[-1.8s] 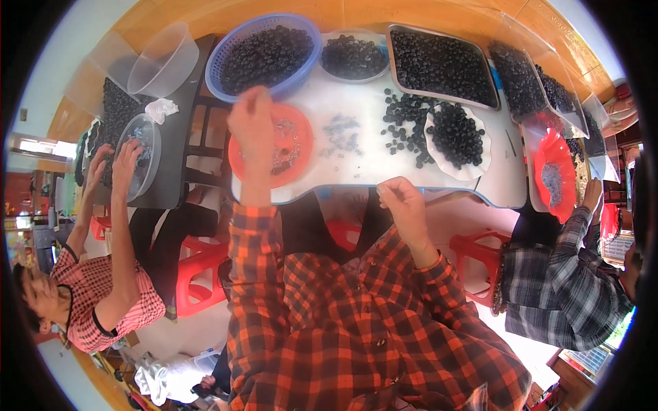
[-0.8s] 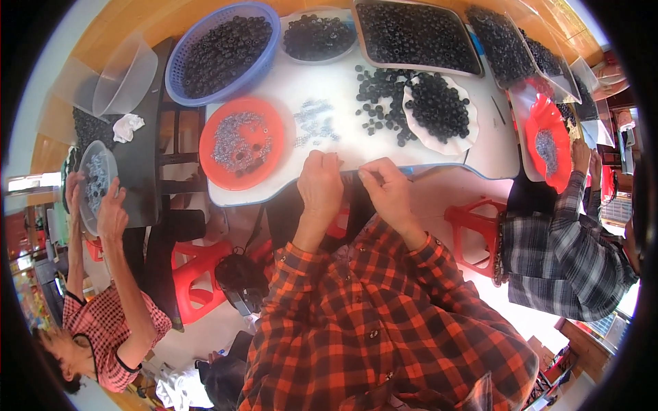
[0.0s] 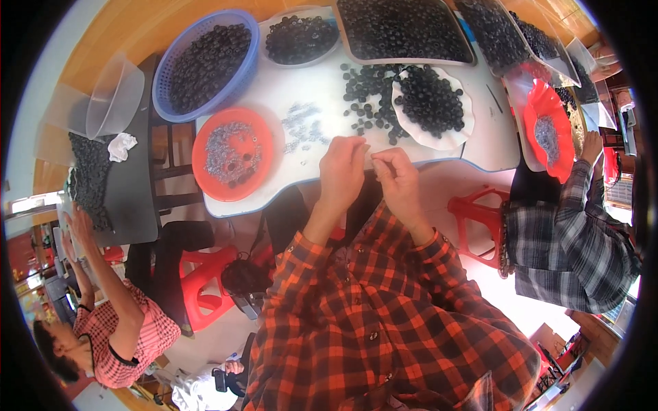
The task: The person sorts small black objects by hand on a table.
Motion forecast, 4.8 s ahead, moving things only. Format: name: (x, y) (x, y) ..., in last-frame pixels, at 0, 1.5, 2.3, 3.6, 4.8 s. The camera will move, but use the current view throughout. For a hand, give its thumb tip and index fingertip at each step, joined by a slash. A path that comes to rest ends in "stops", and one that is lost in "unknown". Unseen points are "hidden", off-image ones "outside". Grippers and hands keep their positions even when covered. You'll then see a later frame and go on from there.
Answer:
small black round cap: hidden hidden (367, 130) (350, 168) (357, 176)
left hand: (363, 147)/(361, 140) (346, 112)/(353, 103) (356, 139)/(360, 126) (338, 169)/(347, 157) (351, 175)/(358, 165)
right hand: (375, 163)/(376, 160) (375, 164)/(376, 161) (374, 163)/(376, 160) (363, 171)/(359, 165) (364, 177)/(365, 172)

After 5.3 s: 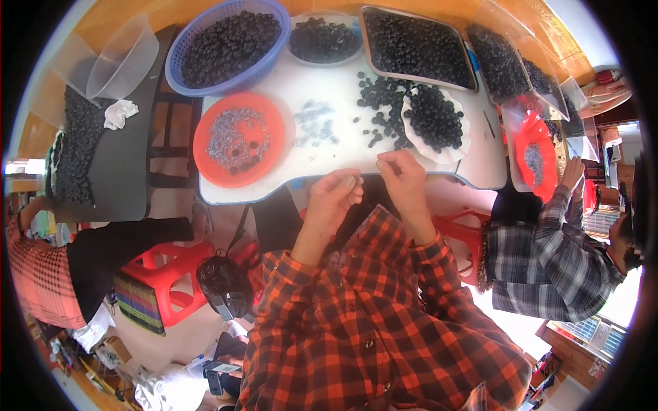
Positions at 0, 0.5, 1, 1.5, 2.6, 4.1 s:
right hand: (382, 161)/(382, 157) (374, 135)/(372, 131) (366, 129)/(363, 124) (365, 156)/(361, 150) (368, 178)/(366, 159) (372, 177)/(370, 169)

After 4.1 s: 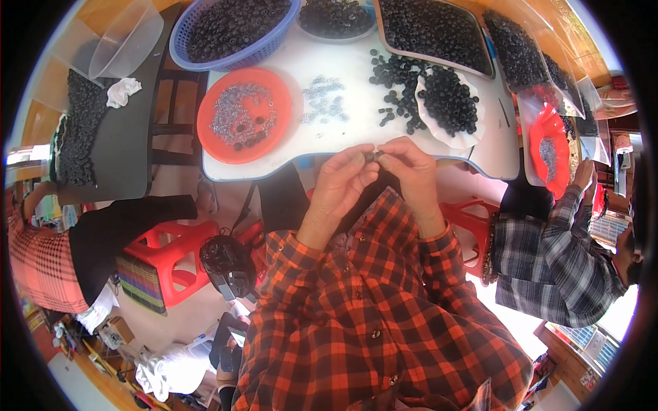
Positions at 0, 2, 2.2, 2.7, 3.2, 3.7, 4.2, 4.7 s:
right hand: (383, 157)/(381, 150) (377, 162)/(376, 153) (378, 163)/(376, 153) (381, 161)/(380, 152) (380, 161)/(380, 151) (379, 159)/(379, 152) (375, 162)/(377, 157) (371, 167)/(370, 153)

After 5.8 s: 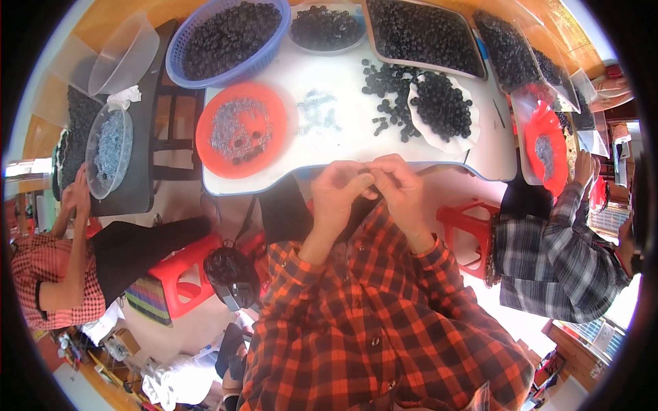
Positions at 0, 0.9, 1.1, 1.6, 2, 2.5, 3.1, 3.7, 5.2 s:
left hand: (367, 177)/(365, 167) (370, 179)/(368, 167) (368, 178)/(370, 165) (363, 172)/(365, 162) (268, 77)/(267, 76) (285, 107)/(278, 105) (337, 152)/(333, 146) (361, 159)/(363, 156) (380, 120)/(377, 107)
right hand: (375, 173)/(370, 166) (378, 171)/(372, 168) (380, 168)/(375, 169) (373, 166)/(370, 172) (367, 169)/(368, 172) (370, 169)/(371, 171) (364, 171)/(364, 169) (372, 165)/(369, 157) (383, 159)/(385, 156)

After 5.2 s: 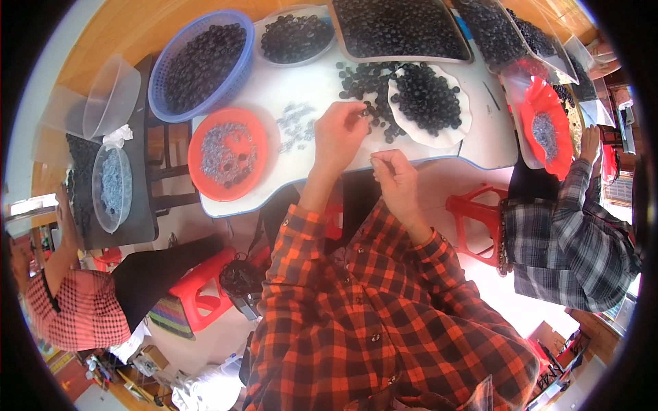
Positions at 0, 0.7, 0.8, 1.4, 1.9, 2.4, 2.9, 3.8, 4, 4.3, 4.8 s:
small black round cap: (365, 113) (363, 159) (364, 160) (352, 163) (352, 165) (353, 166) (355, 167) (359, 169) (355, 168) stops
left hand: (365, 122)/(361, 109) (362, 166)/(362, 153) (363, 166)/(365, 153) (344, 163)/(353, 153) (341, 163)/(353, 155) (342, 161)/(353, 159) (346, 162)/(356, 160) (352, 167)/(360, 164) (347, 166)/(356, 162) stops
right hand: (374, 162)/(376, 158) (373, 162)/(374, 157) (372, 162)/(373, 158) (376, 163)/(374, 157) (370, 167)/(368, 162) (367, 169)/(365, 163) (365, 170)/(363, 166) (365, 172)/(366, 169) (370, 157)/(371, 154) (365, 130)/(367, 125) (363, 122)/(366, 121)

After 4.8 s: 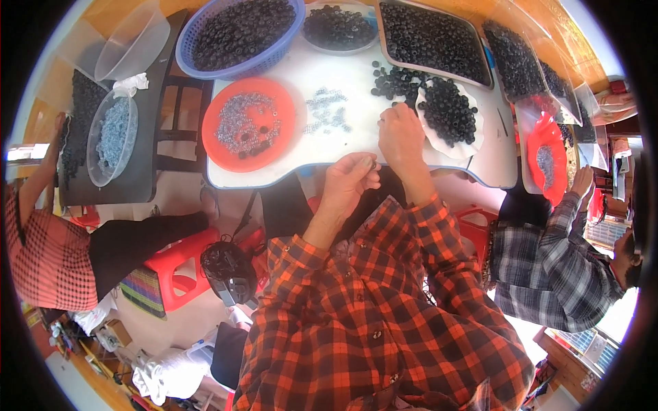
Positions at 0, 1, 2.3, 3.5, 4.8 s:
right hand: (385, 122)/(387, 121) (386, 161)/(382, 152) (381, 164)/(378, 155) (380, 166)/(376, 155) (382, 168)/(382, 160)

